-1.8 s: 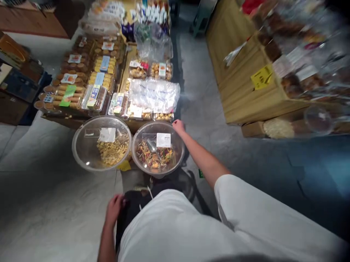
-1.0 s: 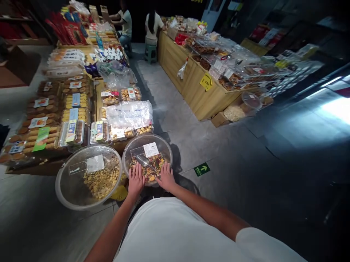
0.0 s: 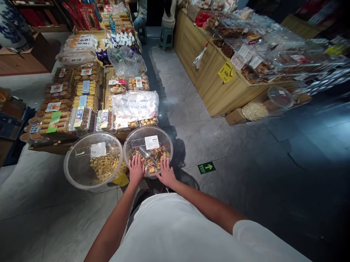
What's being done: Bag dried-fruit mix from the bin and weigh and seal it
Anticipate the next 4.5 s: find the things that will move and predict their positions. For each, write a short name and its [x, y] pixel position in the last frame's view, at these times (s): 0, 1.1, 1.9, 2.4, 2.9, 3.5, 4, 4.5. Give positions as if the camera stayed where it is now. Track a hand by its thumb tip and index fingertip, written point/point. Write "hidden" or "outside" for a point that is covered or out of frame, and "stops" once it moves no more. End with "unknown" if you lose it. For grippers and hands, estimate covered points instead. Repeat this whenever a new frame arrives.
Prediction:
clear plastic zip bag: [134, 106] [134, 106] [140, 106] [154, 148] [152, 157] [148, 166] [124, 166] [66, 168]
left hand: [143, 163]/[141, 155] [150, 164]/[146, 173] [147, 164]/[147, 169] [131, 148]/[139, 152] [141, 160]/[135, 164] [134, 167]/[132, 171] [96, 169]/[101, 163] [103, 164]/[103, 154]
right hand: [157, 173]/[161, 160] [153, 155]/[160, 158] [159, 113]/[159, 115] [173, 165]/[172, 165] [166, 161]/[169, 164] [151, 163]/[155, 167] [139, 165]/[140, 170] [154, 177]/[159, 180]

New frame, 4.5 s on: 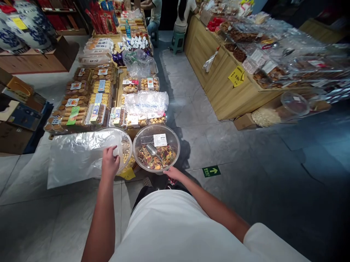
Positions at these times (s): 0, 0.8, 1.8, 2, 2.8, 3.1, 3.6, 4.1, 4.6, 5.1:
clear plastic zip bag: [83, 156] [107, 160] [110, 156] [112, 153] [109, 154] [106, 157] [111, 155] [117, 150] [109, 154] [108, 152]
round clear bin lid: [156, 148] [156, 133] [154, 119] stops
metal scoop: [152, 150] [152, 150] [151, 147] [152, 148] [149, 157] [152, 163] [156, 158] [154, 154] [131, 154] [135, 154]
left hand: [118, 155]/[118, 145] [123, 163]/[124, 152] [129, 162]/[130, 152] [130, 160]/[131, 150] [126, 161]/[127, 151] [124, 162]/[125, 153] [129, 162]/[128, 151] [136, 159]/[133, 145] [135, 161]/[133, 147] [130, 162]/[129, 147]
right hand: [161, 172]/[166, 175] [164, 129]/[164, 137] [156, 148]/[157, 150] [153, 157]/[154, 156] [149, 160]/[150, 159] [155, 163]/[155, 163] [161, 161]/[162, 159] [160, 159]/[162, 155] [139, 159]/[141, 159] [141, 158]/[144, 157]

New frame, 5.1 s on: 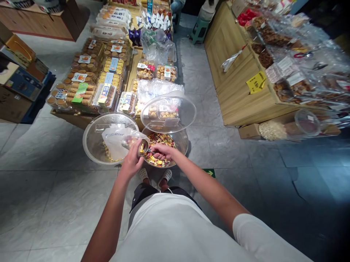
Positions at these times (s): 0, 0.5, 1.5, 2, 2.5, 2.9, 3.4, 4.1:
clear plastic zip bag: [120, 143] [117, 150] [128, 146] [136, 139] [140, 138] [128, 143] [122, 146] [125, 144]
metal scoop: [142, 147] [139, 153] [138, 144] [148, 131] [156, 131] [160, 147] [168, 152] [160, 156]
left hand: [141, 156]/[142, 140] [137, 156]/[137, 140] [132, 155]/[127, 138] [132, 152]/[122, 132] [135, 151]/[127, 129] [125, 148]/[114, 131] [125, 150]/[117, 132] [129, 150]/[122, 133]
right hand: [151, 153]/[154, 153] [146, 157]/[146, 159] [148, 152]/[147, 153] [162, 140]/[161, 141] [168, 141]/[168, 143] [176, 154]/[178, 158] [172, 158]/[172, 156] [163, 159]/[163, 160]

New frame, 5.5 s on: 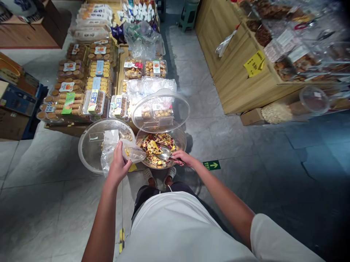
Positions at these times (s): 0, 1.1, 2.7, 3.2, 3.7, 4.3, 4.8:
clear plastic zip bag: [126, 154] [137, 160] [106, 152] [112, 150] [122, 150] [130, 154] [120, 154]
metal scoop: [163, 153] [148, 157] [155, 143] [153, 155] [153, 151] [158, 159] [132, 155]
left hand: [131, 159]/[122, 141] [147, 174]/[143, 152] [110, 164]/[84, 144] [113, 161]/[92, 141] [123, 161]/[107, 141] [133, 164]/[123, 142] [133, 164]/[127, 142]
right hand: [172, 159]/[175, 159] [152, 161]/[152, 163] [155, 149]/[156, 150] [157, 159]/[158, 160] [159, 154]/[162, 155] [172, 165]/[174, 168] [134, 159]/[136, 160]

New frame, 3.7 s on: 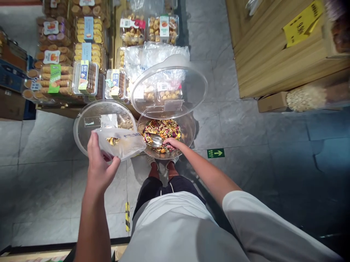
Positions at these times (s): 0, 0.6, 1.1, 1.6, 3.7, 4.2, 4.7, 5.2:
clear plastic zip bag: [118, 143] [126, 149] [113, 150] [112, 148] [122, 140] [121, 142] [124, 149] [127, 150]
metal scoop: [156, 140] [162, 157] [130, 148] hidden [154, 142] [159, 143] [165, 144] [171, 153]
left hand: [119, 157]/[95, 132] [131, 162]/[116, 135] [130, 163]/[121, 135] [115, 161]/[93, 135] [123, 150]/[105, 128] [122, 153]/[104, 131] [126, 160]/[107, 138] [132, 160]/[115, 137]
right hand: [162, 143]/[166, 146] [180, 166]/[182, 169] [133, 154]/[135, 155] unknown

